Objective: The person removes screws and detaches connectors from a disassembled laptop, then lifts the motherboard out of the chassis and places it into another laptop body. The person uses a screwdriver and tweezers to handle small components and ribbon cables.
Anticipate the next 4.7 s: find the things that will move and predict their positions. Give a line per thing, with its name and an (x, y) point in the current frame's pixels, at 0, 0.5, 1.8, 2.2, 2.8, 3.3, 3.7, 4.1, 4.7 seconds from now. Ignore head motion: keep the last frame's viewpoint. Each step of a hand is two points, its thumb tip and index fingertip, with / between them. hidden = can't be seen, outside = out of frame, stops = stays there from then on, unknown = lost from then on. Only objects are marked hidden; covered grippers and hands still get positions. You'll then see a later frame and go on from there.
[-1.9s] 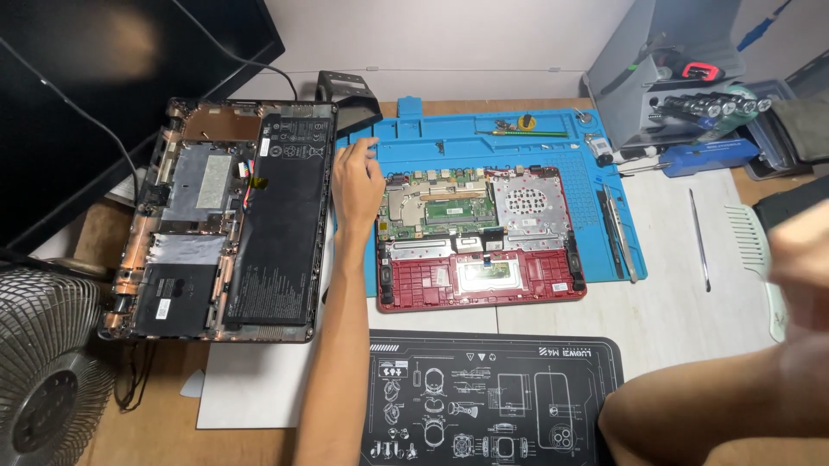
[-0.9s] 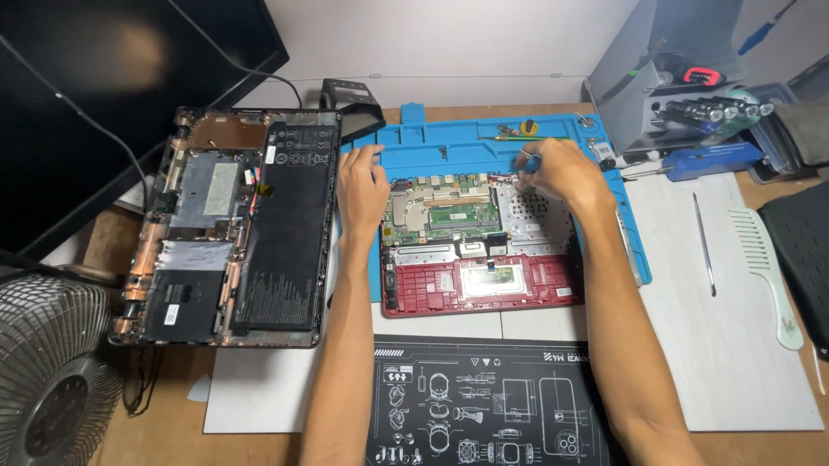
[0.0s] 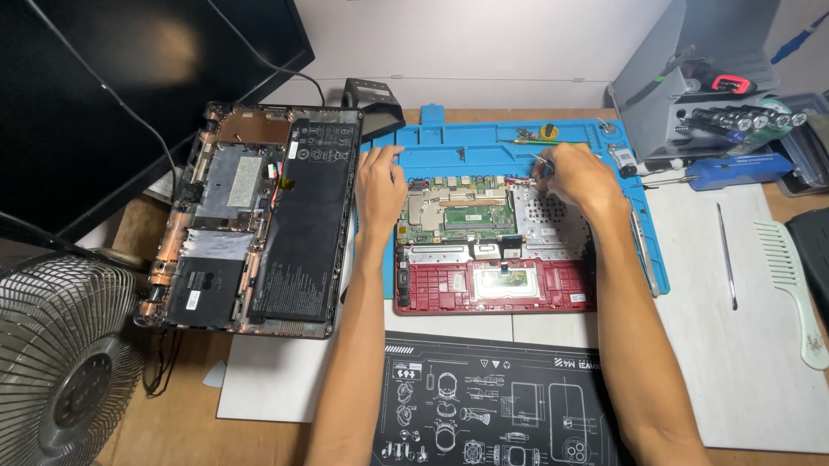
small black precision screwdriver: (544, 164) (543, 166) (548, 164) (539, 153) (497, 166) (476, 168) (478, 177) (488, 185) (471, 178)
black flat pry tool: (630, 246) (630, 246) (630, 246) (630, 246) (630, 246) (630, 246) (630, 246) (631, 239) (632, 229)
metal tweezers: (645, 251) (645, 251) (645, 251) (645, 251) (645, 251) (645, 251) (645, 251) (651, 240) (660, 221)
left hand: (388, 164)/(403, 150) (388, 165)/(403, 151) (388, 163)/(405, 151) (394, 161)/(410, 149) (476, 174)/(489, 152) (482, 177)/(484, 153) (494, 175)/(500, 164) (503, 185)/(512, 177) (481, 179)/(487, 170)
right hand: (551, 189)/(538, 171) (549, 186)/(536, 174) (540, 181)/(542, 175) (535, 164)/(534, 156) (490, 168)/(498, 156) (479, 147)/(491, 165) (503, 158)/(507, 169) (607, 216)/(607, 214) (624, 239)/(633, 221)

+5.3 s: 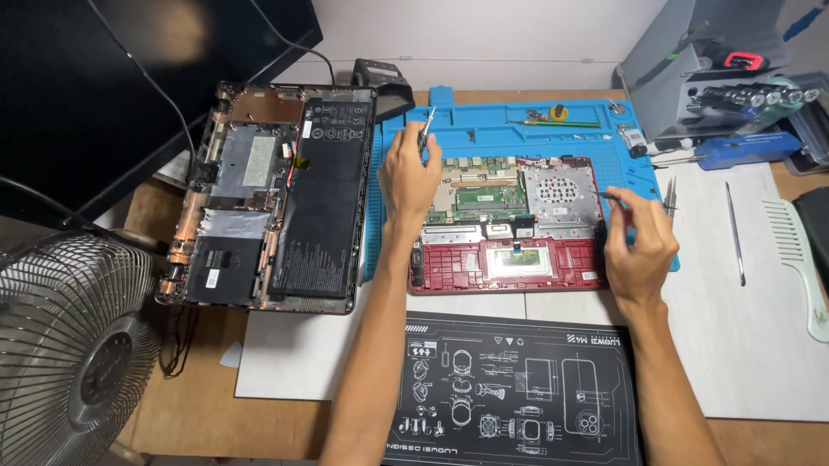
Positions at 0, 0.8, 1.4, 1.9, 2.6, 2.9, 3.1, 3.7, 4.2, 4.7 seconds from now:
small black precision screwdriver: (425, 133) (408, 138) (408, 148) (409, 151) (418, 160) (420, 160) (420, 160) (419, 160) (413, 162) (411, 163)
black flat pry tool: (624, 211) (619, 182) (601, 193) (531, 193) (462, 163) (462, 151) (462, 154) (466, 155) (460, 161) (453, 162)
left hand: (430, 138)/(428, 136) (406, 137)/(412, 137) (408, 140)/(412, 150) (414, 142)/(417, 161) (426, 158)/(429, 168) (429, 160)/(432, 170) (430, 162)/(431, 170) (434, 169)/(436, 171) (425, 168)/(433, 168) (424, 170)/(432, 167)
right hand: (618, 202)/(611, 191) (623, 206)/(620, 187) (613, 210)/(601, 205) (541, 209)/(532, 187) (497, 184)/(479, 172) (487, 163)/(477, 156) (480, 164)/(470, 160) (479, 167)/(462, 150) (477, 172)/(461, 158) (469, 175)/(453, 158)

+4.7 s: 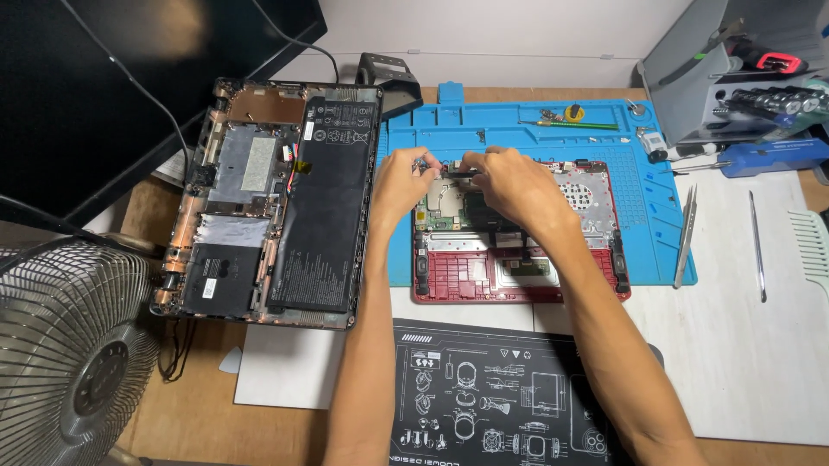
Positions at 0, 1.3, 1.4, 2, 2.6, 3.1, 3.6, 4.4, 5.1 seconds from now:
right hand: (480, 181)/(463, 162) (470, 186)/(454, 173) (471, 186)/(457, 175) (473, 186)/(460, 179) (473, 178)/(462, 174) (476, 177)/(462, 174) (474, 186)/(463, 184) (471, 186)/(467, 183) (474, 179)/(465, 177)

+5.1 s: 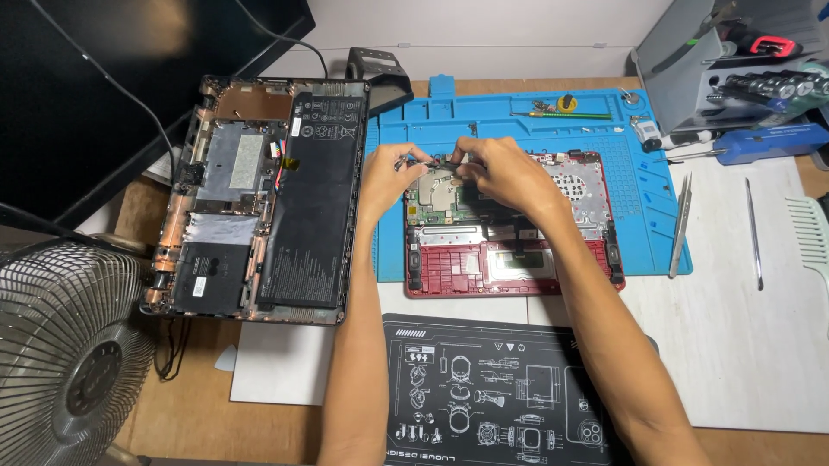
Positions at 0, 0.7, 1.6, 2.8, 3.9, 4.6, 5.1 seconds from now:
small black precision screwdriver: (402, 162) (417, 159) (426, 152) (427, 154) (419, 150) (415, 148) (411, 148)
black flat pry tool: (456, 163) (488, 147) (494, 162) (490, 165) (492, 165) (579, 132) (572, 134)
left hand: (423, 170)/(432, 160) (425, 166)/(433, 164) (432, 155)/(436, 158) (436, 158)/(436, 160) (425, 152)/(429, 159) (427, 145)/(423, 158) (427, 131)/(421, 155)
right hand: (463, 173)/(454, 171) (487, 157)/(479, 154) (487, 179)/(482, 179) (483, 179)/(482, 184) (484, 180)/(484, 183) (571, 152)/(572, 145) (560, 162)/(562, 154)

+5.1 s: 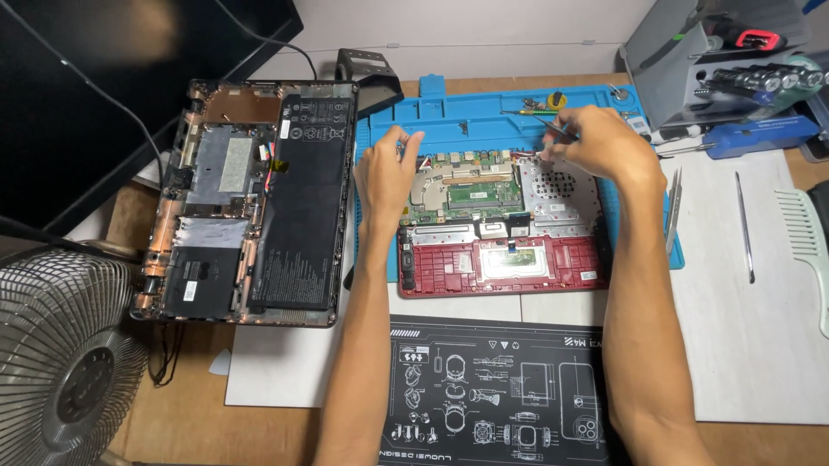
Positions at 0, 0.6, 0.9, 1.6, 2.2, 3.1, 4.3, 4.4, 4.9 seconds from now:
black flat pry tool: (561, 131) (526, 158) (522, 158) (541, 149) (548, 141) (531, 141) (527, 146) (531, 145) (565, 132)
right hand: (550, 159)/(552, 151) (514, 187)/(533, 180) (517, 184)/(528, 177) (535, 169)/(542, 167) (539, 169)/(550, 153) (527, 164)/(533, 157) (520, 175)/(525, 163) (525, 173)/(531, 161) (562, 160)/(569, 156)

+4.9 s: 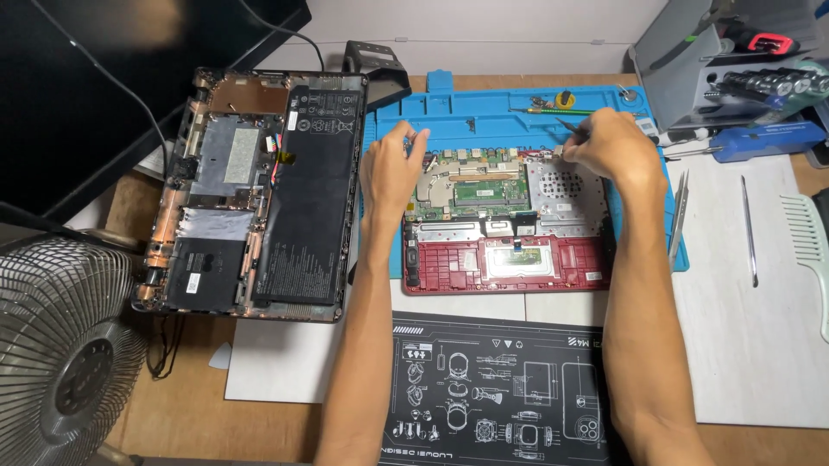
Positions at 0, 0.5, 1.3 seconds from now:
black flat pry tool: (573, 131) (570, 143) (549, 132)
right hand: (569, 159)/(575, 155) (571, 165)/(568, 167) (537, 157)/(544, 157)

